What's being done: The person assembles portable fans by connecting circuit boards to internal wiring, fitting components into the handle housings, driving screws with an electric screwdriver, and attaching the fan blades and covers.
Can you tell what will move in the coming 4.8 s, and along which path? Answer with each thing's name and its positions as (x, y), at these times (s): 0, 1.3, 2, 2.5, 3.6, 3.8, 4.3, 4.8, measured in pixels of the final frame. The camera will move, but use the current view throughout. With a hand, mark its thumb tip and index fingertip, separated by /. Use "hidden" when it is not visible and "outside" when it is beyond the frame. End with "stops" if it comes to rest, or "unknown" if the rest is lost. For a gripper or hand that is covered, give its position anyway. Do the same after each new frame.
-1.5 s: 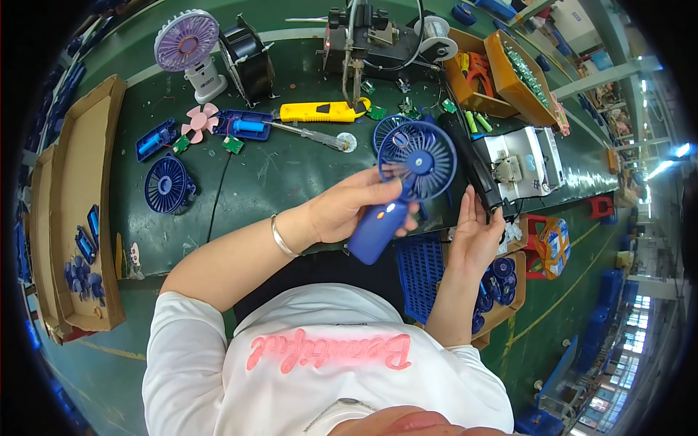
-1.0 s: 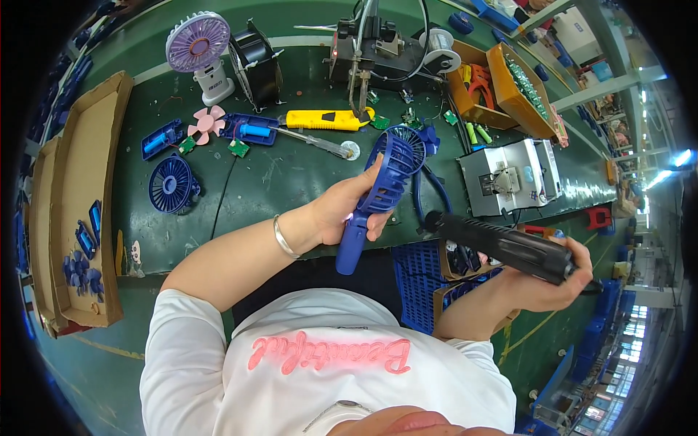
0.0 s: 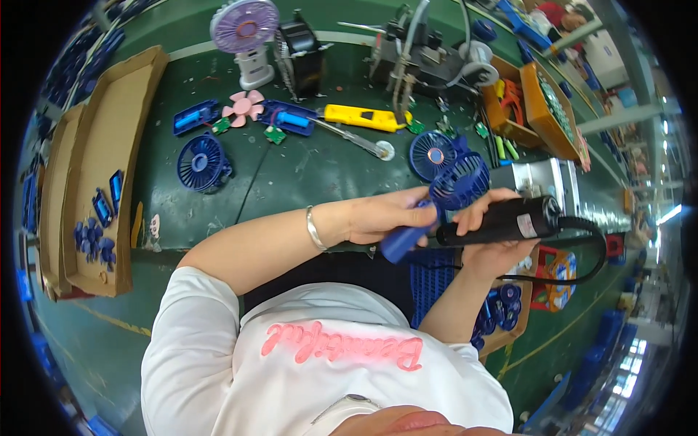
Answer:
blue portable fan: (454, 187) (436, 189) (434, 185) (431, 177) (435, 173) (433, 171) (425, 184) (427, 183)
black electric screwdriver: (499, 221) (510, 284) (512, 280) (518, 269) (486, 196) stops
left hand: (432, 206)/(438, 210) (425, 233)/(430, 225) (426, 235)/(428, 222) (426, 228)/(431, 218) (428, 178)/(444, 194) (431, 181)/(445, 194) (431, 211)/(434, 205) (425, 206)/(430, 207)
right hand: (545, 242)/(496, 190) (529, 348)/(535, 268) (530, 336)/(532, 260) (536, 322)/(533, 248) (417, 215)/(443, 202) (415, 219)/(442, 206) (407, 227)/(432, 221) (423, 227)/(441, 212)

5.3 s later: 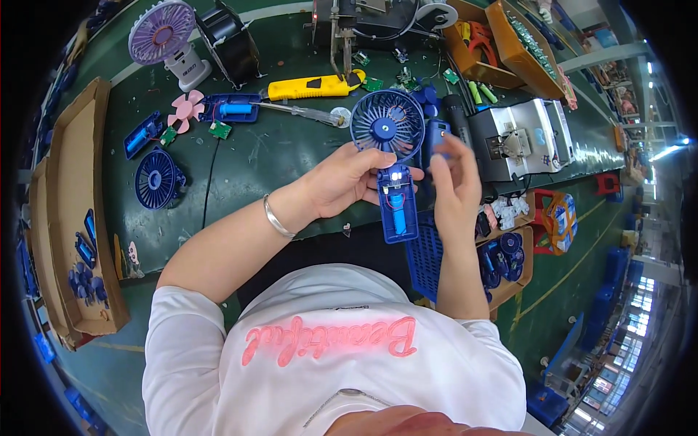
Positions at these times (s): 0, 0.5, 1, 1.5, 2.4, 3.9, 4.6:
blue handle housing with battery: (397, 205) (396, 206) (397, 213) (398, 213) (405, 214) (423, 204) (415, 217)
small green circuit board: (395, 178) (393, 176) (396, 187) (398, 188) (436, 182) (420, 201) (434, 206)
left hand: (392, 156)/(409, 151) (390, 143)/(404, 164) (400, 155)/(407, 173) (403, 155)/(411, 167) (405, 183)/(414, 166) (397, 166)/(407, 166) (401, 165)/(411, 171)
right hand: (430, 161)/(445, 137) (427, 178)/(401, 166) (398, 193)/(399, 178) (424, 190)/(428, 183) (452, 182)/(445, 178) (413, 207)/(433, 188) (441, 217)/(442, 209)

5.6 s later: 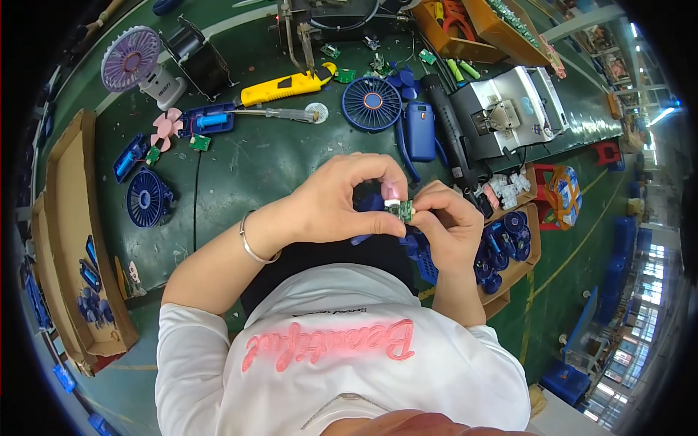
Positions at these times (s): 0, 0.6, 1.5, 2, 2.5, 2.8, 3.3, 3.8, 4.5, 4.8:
blue portable fan: (368, 204) (353, 223) (330, 245) (326, 203) (310, 152) (308, 145) stops
blue handle housing with battery: (412, 244) (406, 270) hidden hidden (358, 146) stops
small green circuit board: (400, 210) (377, 235) (348, 166) (374, 137) (333, 93) (328, 85) (330, 79) (365, 57) hidden hidden
left hand: (400, 235)/(399, 200) (378, 258)/(384, 246) (356, 146)/(362, 158) (355, 149)/(364, 152) (322, 97)/(327, 101) (310, 90)/(317, 92) (306, 85)/(310, 87) (299, 83)/(306, 86) (313, 91)/(322, 94) (311, 92)/(320, 96)
right hand: (409, 215)/(414, 207) (398, 247)/(402, 244) (361, 175)/(358, 157) (379, 129)/(377, 118) (342, 96)/(343, 87) (335, 90)/(339, 80) (336, 84)/(341, 76) (368, 64)/(374, 60) (397, 66)/(405, 57) (437, 48)/(439, 41)

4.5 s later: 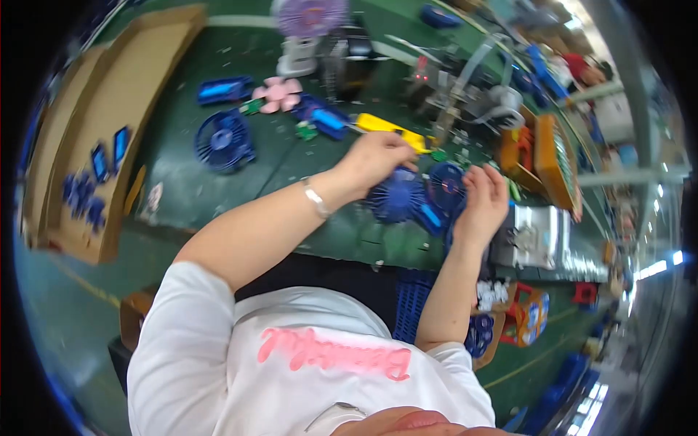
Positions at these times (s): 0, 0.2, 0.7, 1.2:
blue handle housing with battery and wired board: (324, 118) (324, 118) (324, 118) (323, 152)
right hand: (477, 169)/(484, 164) (512, 173)/(515, 168) (309, 146)/(301, 133) (322, 126)/(316, 115)

